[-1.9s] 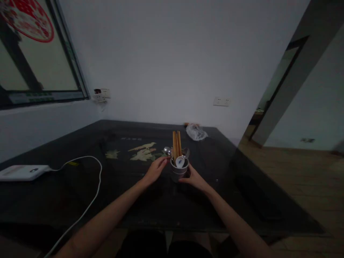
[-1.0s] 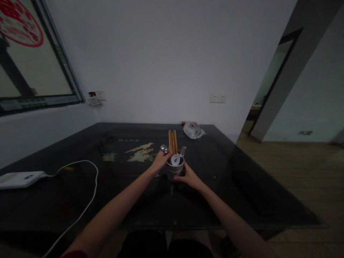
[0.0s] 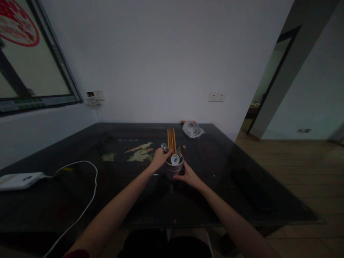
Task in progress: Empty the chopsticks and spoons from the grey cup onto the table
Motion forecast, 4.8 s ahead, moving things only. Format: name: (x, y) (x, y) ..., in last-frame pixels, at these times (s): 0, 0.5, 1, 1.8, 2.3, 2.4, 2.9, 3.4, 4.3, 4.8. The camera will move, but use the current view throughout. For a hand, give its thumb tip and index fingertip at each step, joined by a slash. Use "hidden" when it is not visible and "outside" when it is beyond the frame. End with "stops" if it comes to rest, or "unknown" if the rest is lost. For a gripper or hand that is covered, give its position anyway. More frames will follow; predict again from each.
bunch of wooden chopsticks with metal spoon: (170, 145) (169, 145) (165, 140) (133, 139) (125, 155) (125, 156) (131, 153) (132, 156) (136, 159) (141, 166)
left hand: (172, 150)/(169, 156) (171, 149)/(171, 154) (167, 140)/(169, 143) (138, 140)/(138, 141) (133, 157)/(131, 154) (130, 158)/(129, 155) (135, 157)/(131, 155) (136, 157)/(131, 157) (137, 160)/(136, 159) (135, 162)/(134, 158)

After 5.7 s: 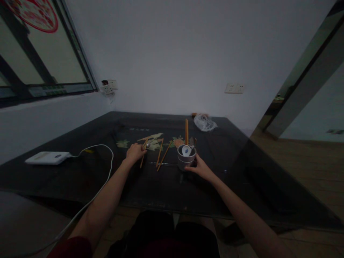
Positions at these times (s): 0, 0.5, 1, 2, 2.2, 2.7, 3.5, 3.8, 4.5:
left hand: (146, 151)/(143, 152) (138, 149)/(136, 151) (139, 154)/(137, 154) (147, 150)/(144, 151) (148, 150)/(144, 152) (149, 151)/(146, 154) (152, 152)/(150, 155) (153, 151)/(151, 152) (161, 155)/(164, 151)

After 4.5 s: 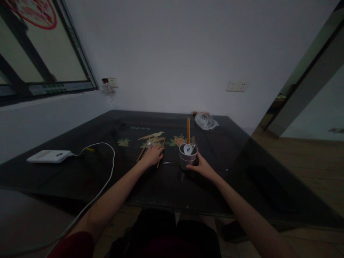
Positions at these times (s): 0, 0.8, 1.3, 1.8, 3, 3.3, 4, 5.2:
bunch of wooden chopsticks with metal spoon: (189, 135) (189, 135) (189, 135) (193, 136) (186, 131) (173, 120) (138, 142) (136, 144)
left hand: (163, 154)/(165, 150) (164, 151)/(168, 148) (190, 151)/(192, 143) (193, 152)/(197, 148) (192, 131)/(192, 134) (179, 118)/(177, 122) (140, 145)/(138, 147) (139, 144)/(137, 146)

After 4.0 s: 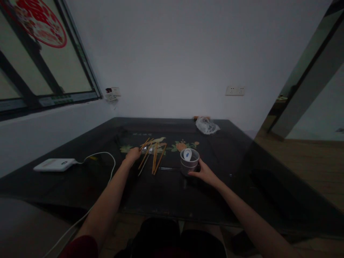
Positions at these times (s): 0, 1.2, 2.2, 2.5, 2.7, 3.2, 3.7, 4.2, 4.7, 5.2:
bunch of wooden chopsticks with metal spoon: (140, 149) (138, 150) (138, 152) (138, 150) (137, 151) (138, 155) (138, 156) (138, 157) (137, 156) (136, 159)
left hand: (142, 152)/(140, 154) (141, 151)/(139, 153) (145, 153)/(142, 154) (141, 150)/(138, 152) (140, 152)/(138, 153) (143, 152)/(140, 154) (144, 153)/(139, 154) (142, 153)/(139, 154) (140, 152)/(139, 153) (179, 147)/(180, 147)

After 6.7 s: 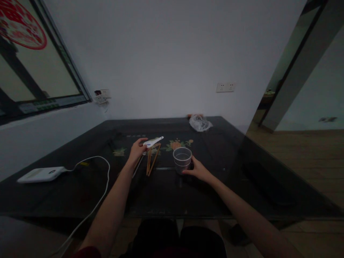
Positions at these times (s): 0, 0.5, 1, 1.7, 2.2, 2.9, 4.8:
white ceramic spoon: (152, 143) (153, 146) (153, 148) (154, 147) (155, 147) (153, 150) (153, 150)
bunch of wooden chopsticks with metal spoon: (150, 160) (150, 160) (150, 160) (146, 162) stops
left hand: (147, 145)/(148, 139) (149, 150)/(150, 147) (153, 153)/(151, 149) (157, 155)/(157, 150) (154, 156)/(156, 152) (155, 158)/(148, 146) (142, 152)/(138, 150)

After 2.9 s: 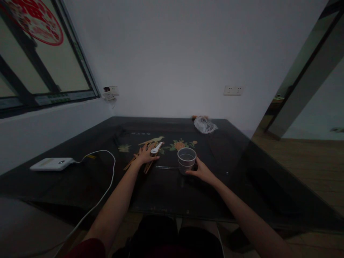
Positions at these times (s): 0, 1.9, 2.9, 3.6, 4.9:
grey cup: (187, 161) (187, 161) (188, 160) (130, 141) (131, 145)
left hand: (159, 157)/(153, 145) (146, 150)/(143, 148) (189, 173)/(186, 154) (135, 146)/(127, 141) (155, 142)/(157, 146)
right hand: (186, 173)/(188, 155) (186, 173)/(188, 155) (185, 174)/(188, 154) (187, 170)/(186, 163) (190, 163)/(191, 170)

